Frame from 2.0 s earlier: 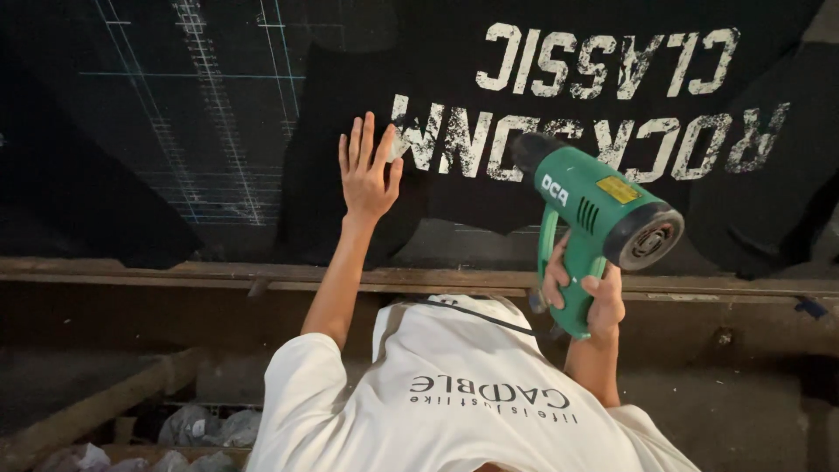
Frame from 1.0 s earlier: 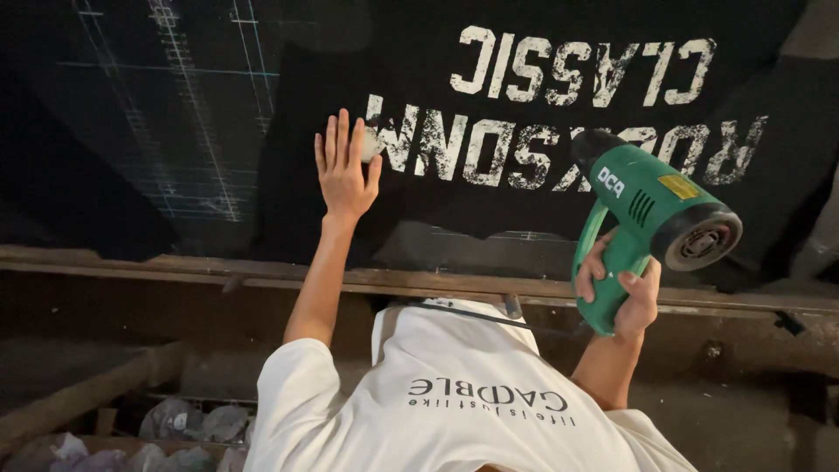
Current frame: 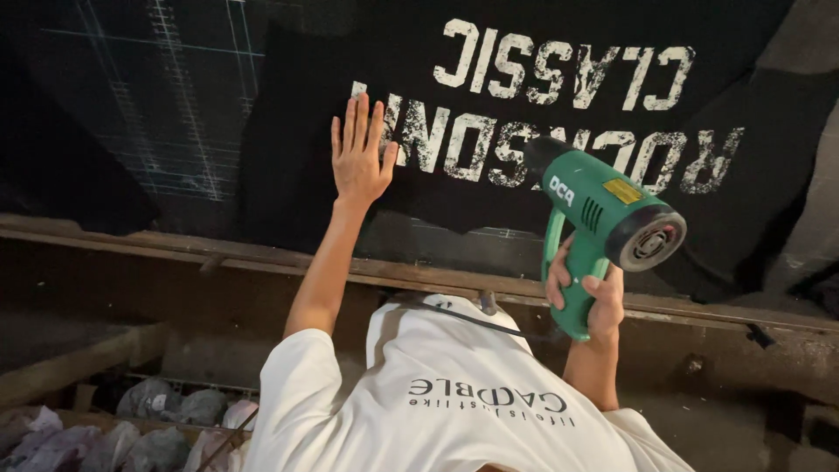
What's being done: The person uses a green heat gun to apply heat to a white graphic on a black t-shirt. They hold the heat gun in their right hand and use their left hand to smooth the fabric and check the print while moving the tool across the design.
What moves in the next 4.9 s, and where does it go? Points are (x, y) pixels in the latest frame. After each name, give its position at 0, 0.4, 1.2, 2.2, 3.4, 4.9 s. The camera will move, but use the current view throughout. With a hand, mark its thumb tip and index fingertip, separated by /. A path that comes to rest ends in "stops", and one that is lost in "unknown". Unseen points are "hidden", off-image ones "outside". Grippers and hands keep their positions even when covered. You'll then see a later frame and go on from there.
green heat gun: (594, 215) (575, 212) (589, 221) (600, 242) (572, 251) (573, 255)
left hand: (395, 139)/(380, 103) (393, 139)/(380, 103) (390, 138)/(376, 104) (391, 143)/(379, 112) (374, 140)/(360, 109) (430, 159)/(421, 130)
right hand: (585, 281)/(563, 246) (565, 273)/(543, 241) (569, 283)/(553, 247) (595, 306)/(573, 274) (570, 312)/(550, 279) (563, 317)/(547, 281)

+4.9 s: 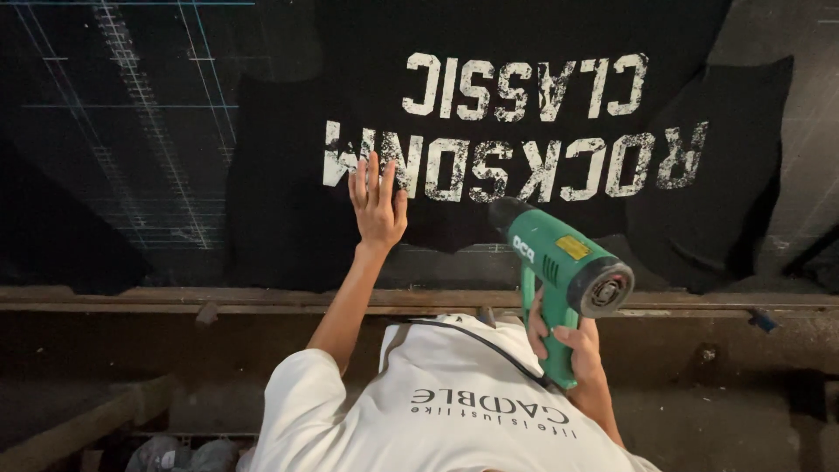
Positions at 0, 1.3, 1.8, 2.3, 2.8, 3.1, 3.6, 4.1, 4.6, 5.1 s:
green heat gun: (554, 267) (569, 259) (586, 268) (597, 271) (615, 245) (628, 230) (620, 245) (618, 242) (638, 225) (628, 248)
left hand: (406, 189)/(393, 162) (408, 188)/(400, 160) (412, 187)/(404, 160) (415, 182)/(407, 154) (421, 200)/(413, 172) (422, 206)/(415, 178) (422, 204)/(413, 175) (421, 196)/(411, 168) (410, 208)/(401, 180) (369, 167)/(349, 138)
right hand: (552, 331)/(533, 295) (572, 321)/(542, 290) (583, 335)/(556, 297) (586, 337)/(562, 304) (601, 306)/(580, 269) (613, 299)/(591, 257) (619, 310)/(591, 272) (616, 306)/(588, 271) (626, 291)/(600, 250) (624, 313)/(595, 278)

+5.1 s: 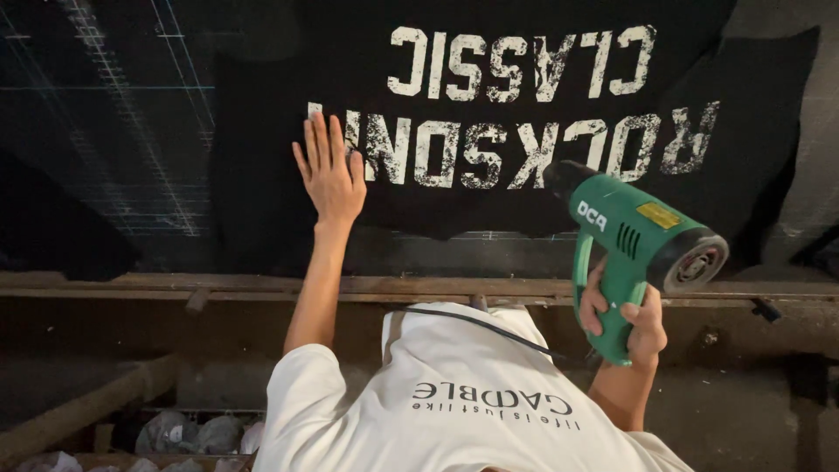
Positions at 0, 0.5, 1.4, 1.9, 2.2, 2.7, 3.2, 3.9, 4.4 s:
green heat gun: (629, 239) (612, 250) (637, 208) (636, 217) (629, 235) (619, 252) (621, 249) (678, 211) (692, 218)
left hand: (358, 150)/(336, 119) (349, 107)/(316, 69) (348, 108)/(314, 71) (355, 126)/(325, 89) (362, 131)/(332, 95) (362, 132)/(333, 95) (367, 134)/(337, 97) (430, 176)/(416, 142) (428, 179)/(417, 145)
right hand: (621, 308)/(593, 270) (614, 317)/(584, 286) (619, 276)/(597, 239) (618, 283)/(598, 247) (614, 301)/(591, 262) (608, 318)/(584, 283) (606, 320)/(584, 276) (663, 280)/(635, 241) (674, 288)/(647, 245)

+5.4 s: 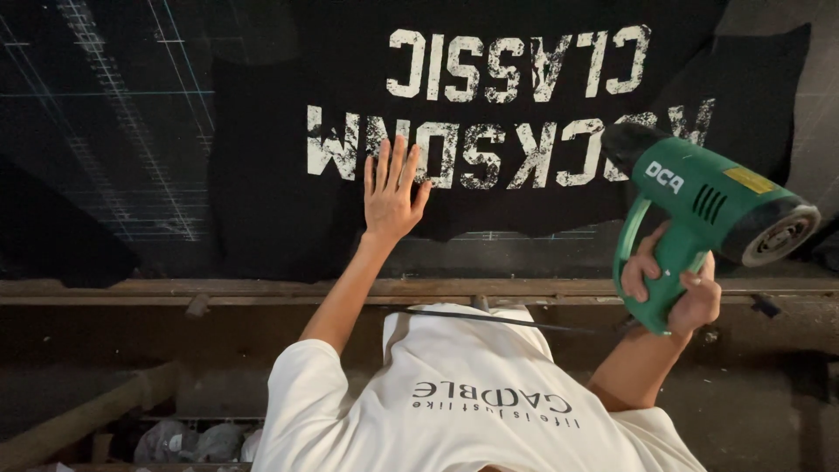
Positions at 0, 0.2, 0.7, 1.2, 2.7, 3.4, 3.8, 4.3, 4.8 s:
green heat gun: (704, 203) (698, 209) (691, 227) (678, 245) (678, 253) (672, 246) (692, 240) (705, 231) (685, 245)
right hand: (683, 274)/(656, 229) (679, 276)/(654, 230) (676, 293)/(647, 255) (665, 311)/(636, 278) (663, 325)/(634, 279) (660, 317)/(629, 271) (681, 313)/(648, 268) (695, 304)/(658, 261) (686, 316)/(646, 276)

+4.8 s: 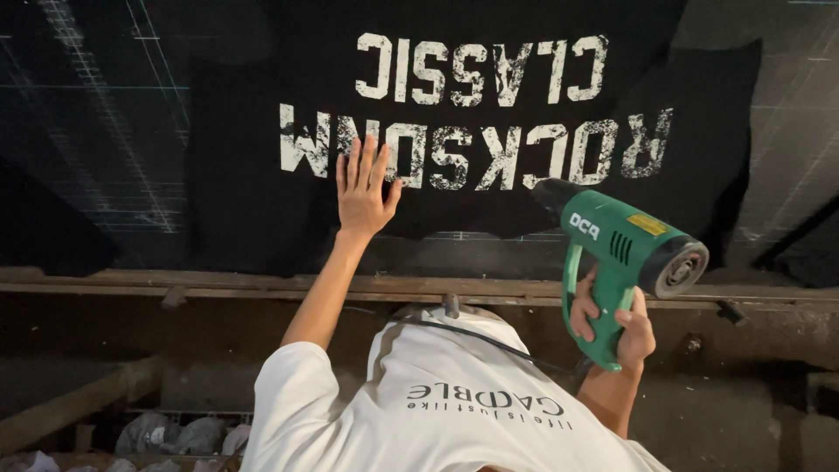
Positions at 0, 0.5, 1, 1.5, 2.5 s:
green heat gun: (620, 248) (648, 238) (661, 221) (654, 217) (710, 207)
left hand: (401, 176)/(387, 144) (404, 177)/(390, 146) (399, 180)/(387, 149) (413, 185)/(395, 156) (449, 202)/(440, 176)
right hand: (617, 316)/(586, 277) (638, 306)/(609, 267) (646, 289)/(615, 247) (652, 284)/(617, 246) (697, 275)/(666, 237)

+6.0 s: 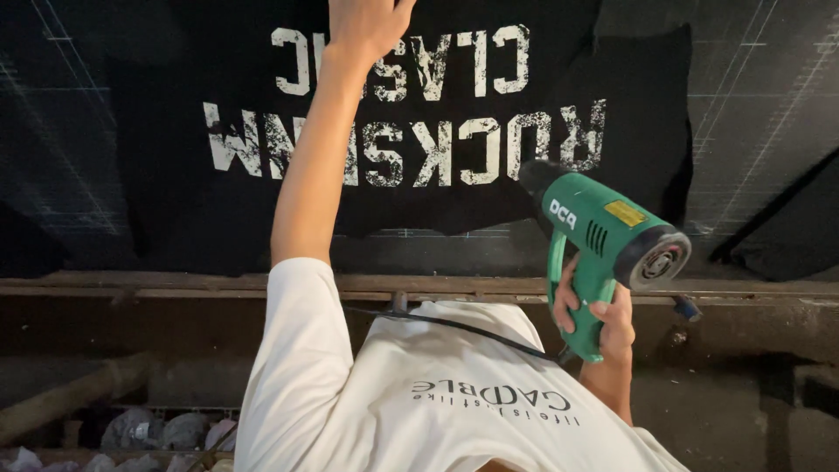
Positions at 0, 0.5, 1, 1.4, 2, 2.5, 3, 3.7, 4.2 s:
green heat gun: (599, 236) (605, 241) (653, 220) (671, 203) (647, 226) (646, 241) (666, 225) (684, 187) (669, 214)
right hand: (593, 306)/(567, 267) (595, 303)/(574, 277) (631, 289)/(610, 246) (641, 272)/(620, 229) (629, 294)/(606, 253) (625, 307)/(606, 269) (641, 291)/(622, 253) (656, 260)/(633, 216) (645, 277)/(627, 243)

